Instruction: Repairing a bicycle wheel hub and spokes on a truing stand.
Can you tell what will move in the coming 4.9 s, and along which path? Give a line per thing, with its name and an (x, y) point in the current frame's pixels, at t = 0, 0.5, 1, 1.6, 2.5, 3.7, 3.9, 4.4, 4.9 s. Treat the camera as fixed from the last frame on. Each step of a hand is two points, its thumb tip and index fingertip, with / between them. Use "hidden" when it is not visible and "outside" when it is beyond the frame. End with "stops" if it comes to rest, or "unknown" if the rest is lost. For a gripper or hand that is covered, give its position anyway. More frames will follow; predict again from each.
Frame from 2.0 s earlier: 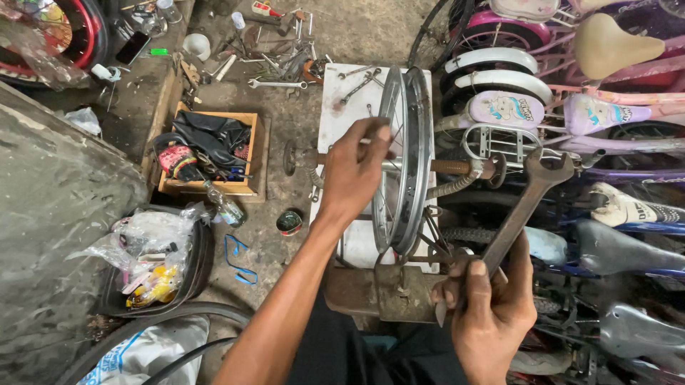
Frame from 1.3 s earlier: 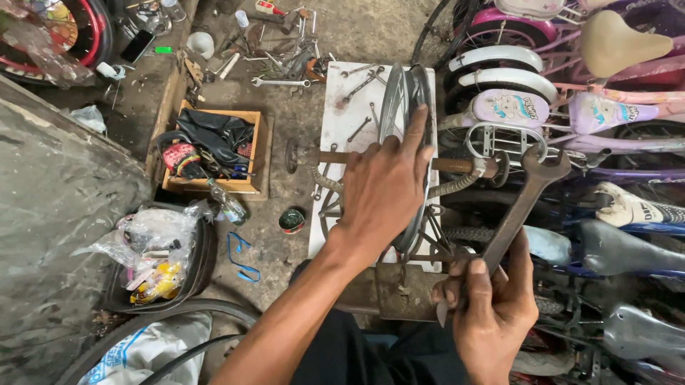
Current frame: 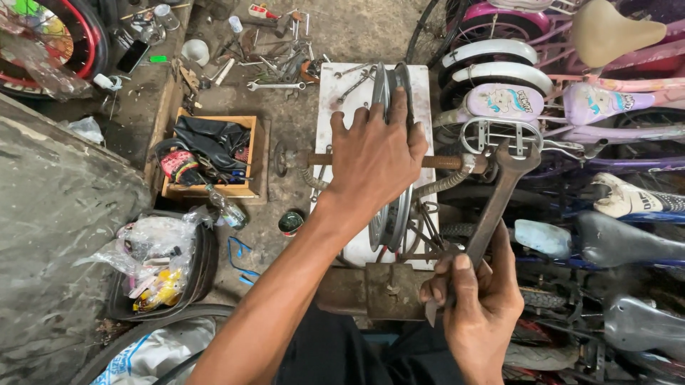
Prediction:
small silver spoked bicycle wheel: (393, 159) (389, 161) (389, 163) (391, 163) (386, 163) (380, 168) (380, 170) (381, 168) (380, 163)
large rusty open-end wrench: (486, 229) (485, 231) (485, 231) (486, 230) (488, 238) (413, 196) (421, 198) (406, 197) (430, 192)
left hand: (417, 127)/(395, 89) (401, 192)/(400, 149) (401, 130)/(387, 106) (404, 145)/(411, 147) (398, 126)/(404, 153) (383, 134)/(393, 140) (386, 133)/(400, 138) (386, 139)/(397, 149) (386, 136)/(399, 140)
right hand: (462, 258)/(493, 216) (464, 262)/(496, 219) (462, 261)/(496, 218) (463, 261)/(498, 218) (463, 274)/(509, 222) (421, 248)/(430, 188) (413, 253)/(433, 188) (417, 257)/(422, 195) (433, 244)/(444, 177)

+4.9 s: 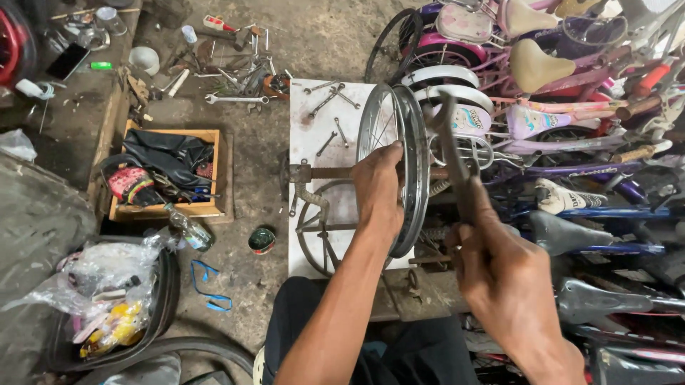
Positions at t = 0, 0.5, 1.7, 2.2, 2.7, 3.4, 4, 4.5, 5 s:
large rusty open-end wrench: (462, 190) (458, 199) (465, 204) (457, 203) (493, 198) (437, 203) stops
left hand: (399, 148)/(410, 151) (400, 150)/(412, 152) (400, 148)/(402, 160) (398, 145)/(408, 152) (401, 144)/(414, 150) (398, 149)/(404, 162) (396, 147)/(403, 158) (394, 144)/(395, 161) (397, 143)/(395, 161)
right hand: (468, 233)/(475, 178) (456, 245)/(470, 191) (461, 243)/(483, 189) (458, 254)/(474, 200) (478, 254)/(507, 207) (444, 253)/(455, 202) stops

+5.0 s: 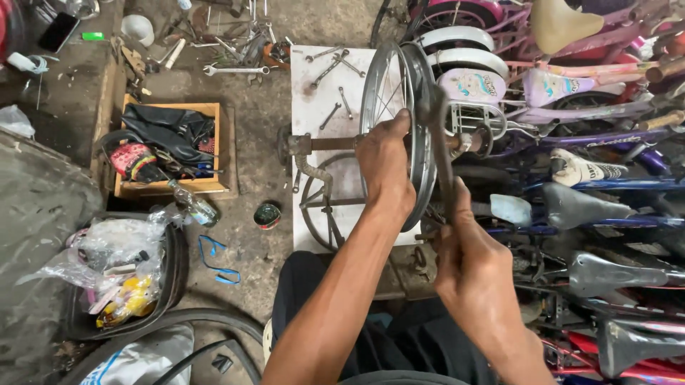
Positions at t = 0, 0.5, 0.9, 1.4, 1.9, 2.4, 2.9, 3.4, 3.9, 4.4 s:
small silver spoked bicycle wheel: (399, 138) (398, 138) (395, 139) (398, 137) (414, 140) (424, 141) (428, 140) (431, 141) (428, 144) (413, 149)
large rusty open-end wrench: (445, 180) (475, 179) (446, 182) (466, 183) (476, 180) (480, 180) (479, 180) (481, 179) (485, 181) (471, 199)
left hand: (402, 115)/(400, 135) (402, 114)/(404, 127) (397, 115)/(404, 124) (415, 126)/(416, 129) (426, 126)/(423, 132) (432, 123)/(436, 137) (434, 148)/(433, 143) (439, 135)/(429, 150) (433, 125)/(436, 141) (421, 132)/(427, 149)
right hand: (452, 235)/(462, 181) (469, 235)/(495, 179) (453, 239)/(459, 186) (454, 226)/(472, 182) (465, 226)/(482, 185) (467, 224)/(481, 184) (467, 228)/(485, 187) (467, 227)/(484, 185) (472, 227)/(489, 187) (486, 259)/(492, 206)

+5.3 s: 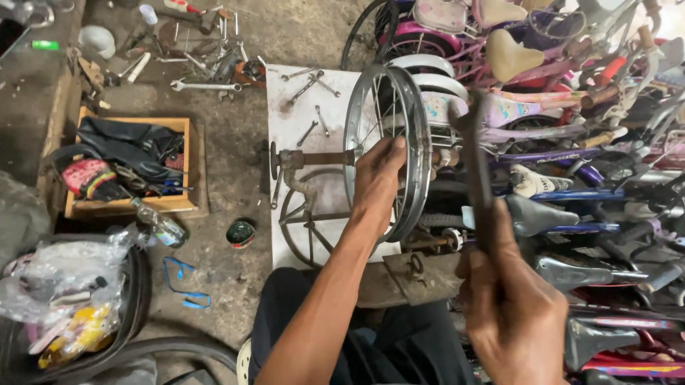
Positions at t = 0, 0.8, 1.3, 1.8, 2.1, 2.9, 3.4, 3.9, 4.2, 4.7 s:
small silver spoked bicycle wheel: (387, 156) (398, 160) (398, 159) (395, 163) (393, 165) (402, 155) (399, 154) (396, 156) (397, 153) (390, 164)
large rusty open-end wrench: (482, 209) (463, 190) (517, 170) (455, 185) (451, 186) (455, 178) (506, 160) (451, 174) (452, 174) (454, 197)
left hand: (404, 139)/(419, 147) (407, 114)/(418, 131) (411, 113)/(423, 131) (408, 118)/(420, 124) (407, 119)/(418, 128) (414, 114)/(424, 127) (411, 113)/(422, 128) (410, 113)/(419, 123) (412, 111)/(420, 125) (403, 122)/(405, 134)
right hand: (480, 256)/(503, 203) (470, 237)/(478, 190) (500, 224)/(532, 170) (463, 230)/(467, 178) (462, 228)/(467, 181) (461, 214)/(466, 170) (499, 198)/(524, 136) (457, 216)/(460, 171) (461, 215)/(467, 165) (444, 234)/(457, 194)

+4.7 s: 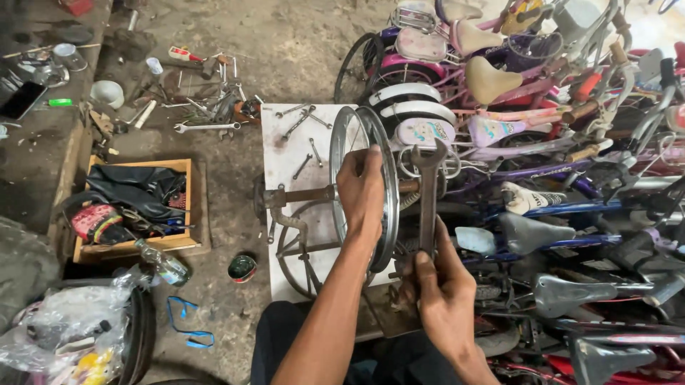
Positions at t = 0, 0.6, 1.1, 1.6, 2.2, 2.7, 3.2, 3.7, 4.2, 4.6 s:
small silver spoked bicycle wheel: (365, 189) (374, 187) (391, 184) (388, 187) (398, 184) (391, 188) (386, 187) (395, 186) (397, 186) (380, 189)
left hand: (373, 149)/(378, 159) (381, 146)/(368, 154) (398, 190)/(385, 154) (393, 188)/(383, 147) (402, 203)/(392, 160) (391, 187)/(380, 154) (388, 180)/(377, 148) (395, 204)/(389, 163) (403, 166)/(382, 139) (382, 166)/(375, 173)
right hand: (419, 257)/(431, 215) (428, 254)/(436, 215) (434, 258)/(441, 218) (430, 259)/(439, 221) stops

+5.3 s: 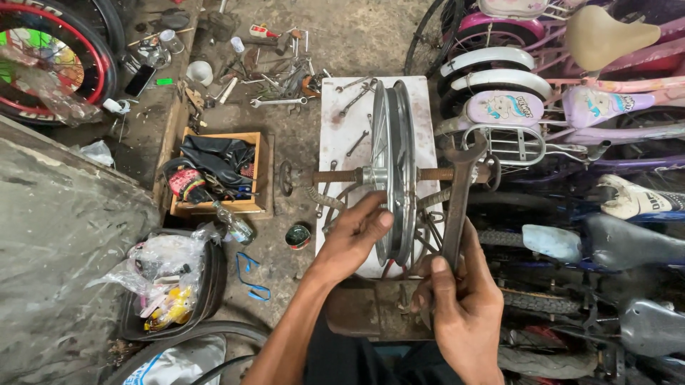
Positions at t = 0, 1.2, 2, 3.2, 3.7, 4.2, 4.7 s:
small silver spoked bicycle wheel: (394, 174) (391, 168) (391, 168) (387, 166) (375, 175) (383, 176) (391, 173)
large rusty open-end wrench: (454, 221) (504, 311) hidden hidden hidden hidden hidden
small round silver spoke key: hidden (466, 269) (466, 269) (462, 267) (471, 261) (484, 252) (465, 126)
left hand: (393, 217)/(392, 199) (412, 277)/(371, 223) (396, 280)/(374, 234) (406, 272)/(372, 222) (404, 280)/(369, 228) (386, 266)/(371, 218) (387, 204)/(384, 174)
right hand: (436, 261)/(461, 218) (495, 329)/(511, 303) (437, 255)/(443, 243) (464, 275)/(458, 257) (515, 259)/(507, 244) (488, 254)/(480, 236) (456, 127)/(465, 112)

